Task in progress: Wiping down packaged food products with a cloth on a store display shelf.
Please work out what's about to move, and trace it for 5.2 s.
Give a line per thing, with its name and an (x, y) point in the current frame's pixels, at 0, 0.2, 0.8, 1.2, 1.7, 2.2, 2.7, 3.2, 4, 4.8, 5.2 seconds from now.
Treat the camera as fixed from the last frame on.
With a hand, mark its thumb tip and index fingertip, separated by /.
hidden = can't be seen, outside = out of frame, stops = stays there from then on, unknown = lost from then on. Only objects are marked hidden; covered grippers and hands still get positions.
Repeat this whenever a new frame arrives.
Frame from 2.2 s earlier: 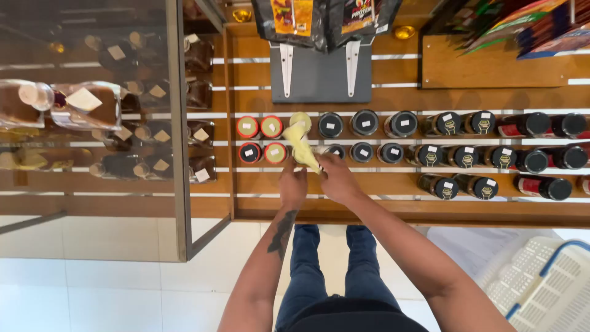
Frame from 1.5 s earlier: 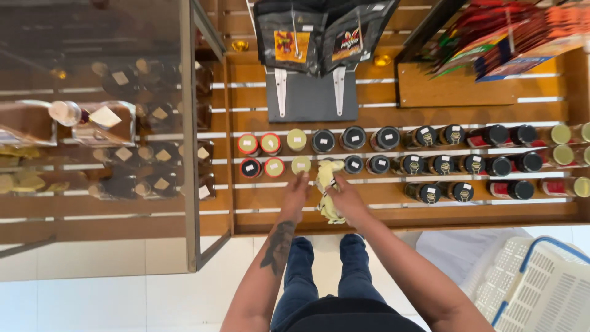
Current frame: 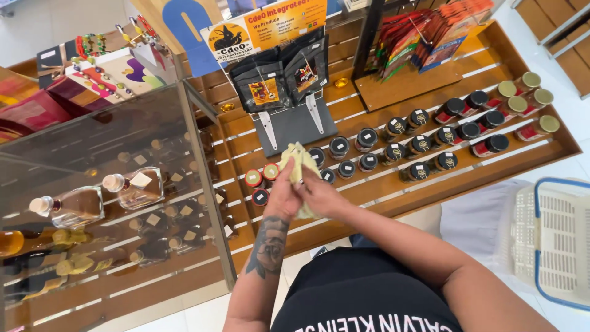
yellow cloth: (301, 169) (316, 163) (333, 96) (313, 87) (344, 127) (344, 140) (340, 144) (351, 142) (355, 102) (319, 107) (322, 97)
black protein jerky pouch: (304, 69) (304, 69) (304, 69) (304, 69) (302, 64) (301, 63) (307, 75) (318, 89) (326, 97) (324, 90) (326, 88)
left hand: (290, 159)/(299, 158) (309, 152)/(308, 145) (300, 105)/(298, 101) (292, 83)/(298, 82) (290, 84)/(278, 81) (286, 77)/(285, 75) (297, 81)/(298, 80) (299, 94)/(299, 94) (305, 99)/(299, 85) (288, 104)/(320, 100) (295, 98)/(323, 100)
right hand: (295, 183)/(298, 171) (312, 150)/(311, 151) (335, 76)/(331, 77) (307, 72)/(305, 73) (346, 110)/(343, 113) (347, 125)/(344, 126) (343, 127)/(340, 129) (353, 126)/(349, 127) (357, 86)/(350, 82) (322, 124)/(312, 104) (328, 107)/(311, 92)

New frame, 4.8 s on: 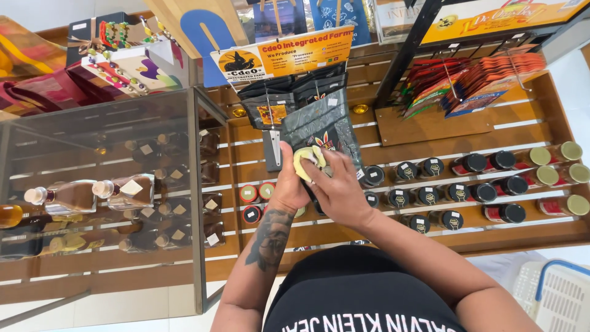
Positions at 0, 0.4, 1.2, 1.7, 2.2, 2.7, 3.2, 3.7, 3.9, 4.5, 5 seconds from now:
yellow cloth: (309, 162) (314, 152) (328, 137) (326, 155) (362, 147) (326, 142) (312, 130) (316, 154) (311, 169) (363, 174) (294, 169)
black protein jerky pouch: (323, 138) (324, 138) (307, 145) (301, 137) (302, 146) (312, 155) (316, 172) (305, 141) (300, 141) (307, 150) (290, 130)
left hand: (282, 146)/(318, 146) (288, 145)/(320, 148) (277, 139)/(313, 138) (265, 136)/(298, 127) (265, 140)/(298, 134) (286, 147)/(323, 150) (289, 151)/(328, 158) (275, 141)/(308, 142) (264, 136)/(300, 133) (273, 143)/(287, 140) (257, 142)/(295, 136)
right hand: (309, 180)/(302, 159) (320, 163)/(304, 146) (324, 154)/(322, 130) (327, 171)/(322, 148) (358, 156)/(359, 136) (324, 159)/(319, 135) (313, 150)/(302, 126) (312, 172)/(309, 146) (312, 187)/(307, 164) (339, 176)/(337, 153) (294, 189)/(290, 166)

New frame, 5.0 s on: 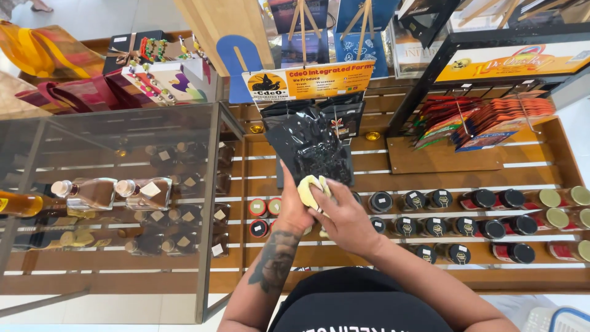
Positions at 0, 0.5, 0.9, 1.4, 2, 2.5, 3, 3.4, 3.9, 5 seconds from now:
yellow cloth: (313, 190) (319, 179) (311, 177) (309, 198) (346, 191) (373, 226) (364, 224) (365, 216) (367, 182) (359, 128)
black protein jerky pouch: (312, 152) (315, 159) (327, 163) (311, 160) (335, 161) (343, 195) (341, 196) (337, 193) (339, 207) (339, 207)
left hand: (278, 160)/(314, 158) (273, 164)/(311, 161) (282, 167)/(318, 168) (260, 166)/(298, 161) (332, 175)/(319, 162) (319, 209)/(316, 207) (329, 214)/(323, 213) (329, 208)/(316, 208) (315, 183)/(310, 178) (323, 147)/(321, 139)
right hand: (311, 209)/(308, 186) (321, 196)/(316, 175) (313, 197)/(305, 175) (312, 215)/(303, 195) (338, 203)/(342, 175) (360, 213)/(365, 202) (358, 215)/(368, 206) (359, 210)/(371, 204) (363, 182)/(371, 178) (353, 115)/(363, 108)

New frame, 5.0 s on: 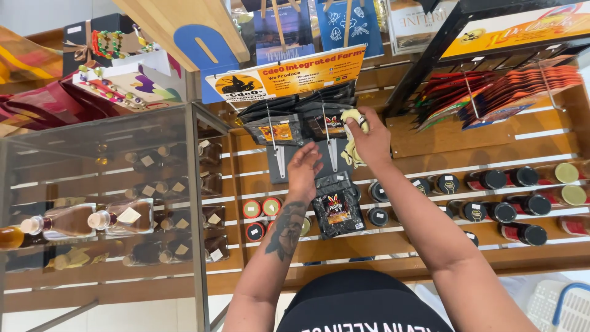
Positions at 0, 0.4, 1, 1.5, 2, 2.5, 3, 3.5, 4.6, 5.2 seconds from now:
yellow cloth: (353, 132) (355, 151) (358, 185) (379, 185) (326, 189) (336, 159) (346, 170) (341, 187) (332, 186) (316, 179)
black protein jerky pouch: (324, 121) (329, 132) (331, 167) (339, 178) (332, 171) (331, 189) (316, 179) (303, 176) (297, 190) (314, 204)
left hand: (315, 153)/(312, 143) (310, 164)/(307, 156) (325, 176)/(308, 162) (329, 184)/(324, 173) (306, 179)/(315, 173) (306, 191)/(319, 182) (279, 175)/(306, 174) (265, 178)/(294, 175) (276, 186)/(294, 177) (289, 192)/(309, 186)
right hand: (346, 117)/(356, 107) (348, 142)/(354, 131) (348, 176)/(354, 169) (373, 166)/(376, 157) (327, 210)/(318, 193) (342, 178)/(330, 159) (343, 185)/(342, 164) (342, 204)/(338, 184) (334, 200)/(328, 181) (312, 195)/(310, 175)

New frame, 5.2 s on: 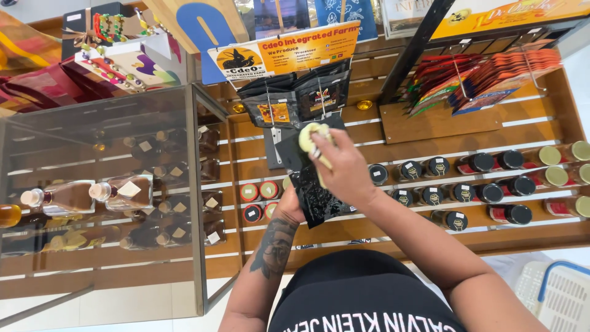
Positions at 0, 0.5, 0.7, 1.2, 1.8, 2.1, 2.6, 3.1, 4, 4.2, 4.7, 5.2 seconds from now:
yellow cloth: (314, 140) (311, 156) (301, 180) (323, 183) (369, 215) (369, 216) (359, 200) (348, 130) (348, 91) (347, 89) (348, 86) (347, 84)
black protein jerky pouch: (312, 173) (300, 157) (301, 157) (304, 164) (332, 196) (333, 197) (326, 193) (329, 199) stops
left hand: (287, 160)/(306, 158) (284, 157)/(303, 156) (285, 158)/(305, 157) (289, 153)/(300, 156) (318, 193)/(312, 195) (326, 191)/(317, 193) (319, 185)/(305, 185) (317, 138)/(306, 134) (315, 118)/(309, 109) (313, 120)/(309, 112) stops
right hand: (310, 155)/(309, 135) (304, 173)/(304, 154) (288, 212)/(297, 175) (316, 188)/(320, 169) (355, 203)/(364, 194) (354, 203)/(364, 196) (354, 188)/(363, 182) (338, 120)/(354, 97) (340, 82)/(348, 71) (342, 79)/(346, 69) (346, 82)/(344, 61) (347, 88)/(345, 73)

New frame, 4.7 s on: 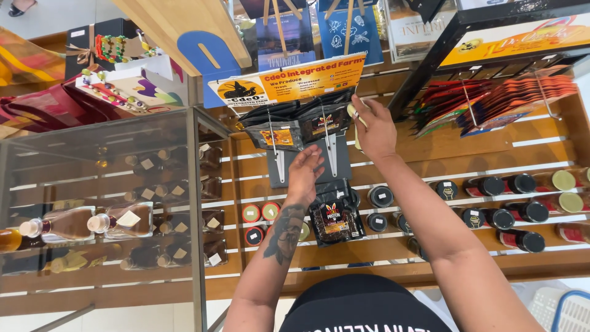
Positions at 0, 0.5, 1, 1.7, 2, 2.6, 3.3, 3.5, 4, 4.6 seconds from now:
yellow cloth: (356, 122) (355, 119) (359, 156) (381, 201) (391, 200) (300, 211) (303, 199) (306, 193) (315, 190) (301, 197)
black protein jerky pouch: (324, 120) (325, 122) (328, 142) (335, 173) (337, 199) (318, 173) (315, 185) (318, 184) (307, 179) (321, 178)
left hand: (315, 154)/(314, 146) (317, 154)/(316, 147) (315, 160)/(313, 153) (329, 184)/(313, 163) (325, 211)/(318, 194) (281, 188)/(305, 185) (274, 193)/(305, 191) (267, 193)/(306, 189) (268, 187)/(301, 183) (274, 190)/(306, 186)
right hand: (354, 116)/(352, 97) (355, 122)/(353, 107) (358, 156)/(351, 145) (368, 197)/(359, 185) (379, 196)/(370, 183) (309, 231)/(292, 219) (314, 219)/(293, 205) (316, 211)/(297, 197) (321, 212)/(305, 192) (310, 213)/(291, 199)

